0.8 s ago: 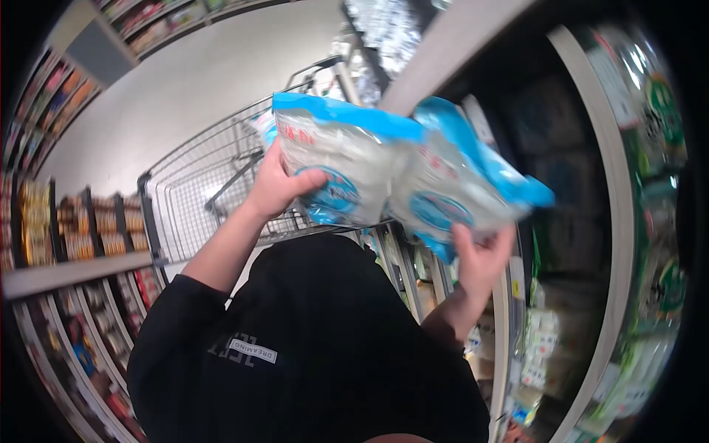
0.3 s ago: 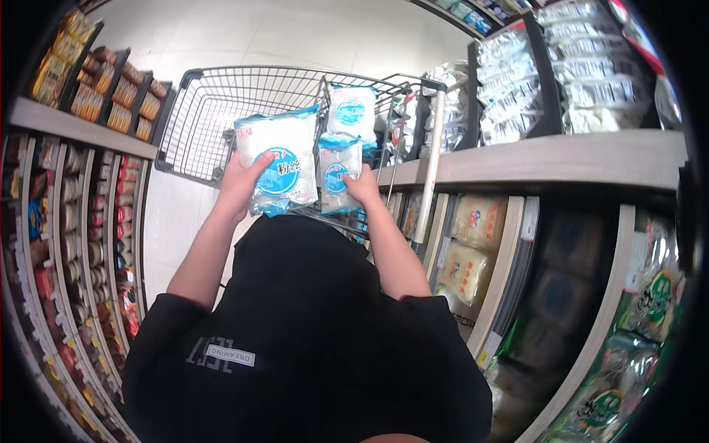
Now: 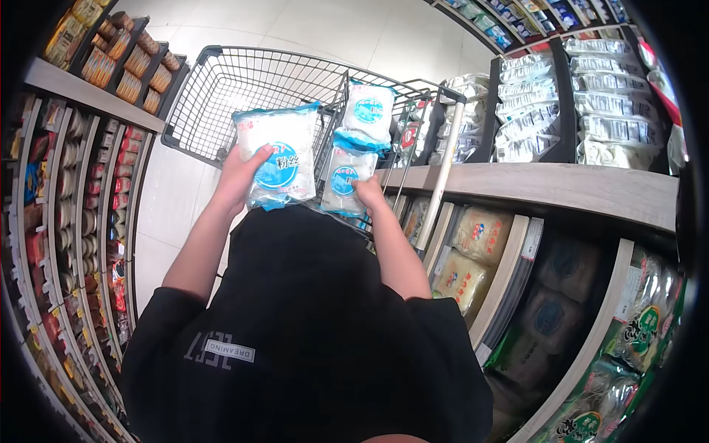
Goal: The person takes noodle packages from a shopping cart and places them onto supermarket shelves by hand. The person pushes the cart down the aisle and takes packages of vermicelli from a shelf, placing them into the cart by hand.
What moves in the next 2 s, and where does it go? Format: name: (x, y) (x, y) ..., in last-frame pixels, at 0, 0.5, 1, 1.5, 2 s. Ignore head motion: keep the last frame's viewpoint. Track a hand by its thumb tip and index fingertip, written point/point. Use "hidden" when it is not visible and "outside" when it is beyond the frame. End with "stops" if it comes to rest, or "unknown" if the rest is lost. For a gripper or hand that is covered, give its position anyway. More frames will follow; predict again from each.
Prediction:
blue and white vermicelli package: (278, 156) (293, 158) (354, 179) (352, 167) (362, 177)
left hand: (271, 147)/(269, 140) (287, 146)/(284, 141) (352, 167)/(346, 160) (341, 196)/(338, 162) (337, 201)/(343, 168)
right hand: (352, 182)/(365, 176) (357, 185)/(377, 168) (386, 174)/(372, 165) (347, 174)/(364, 166) (379, 201)/(392, 197)

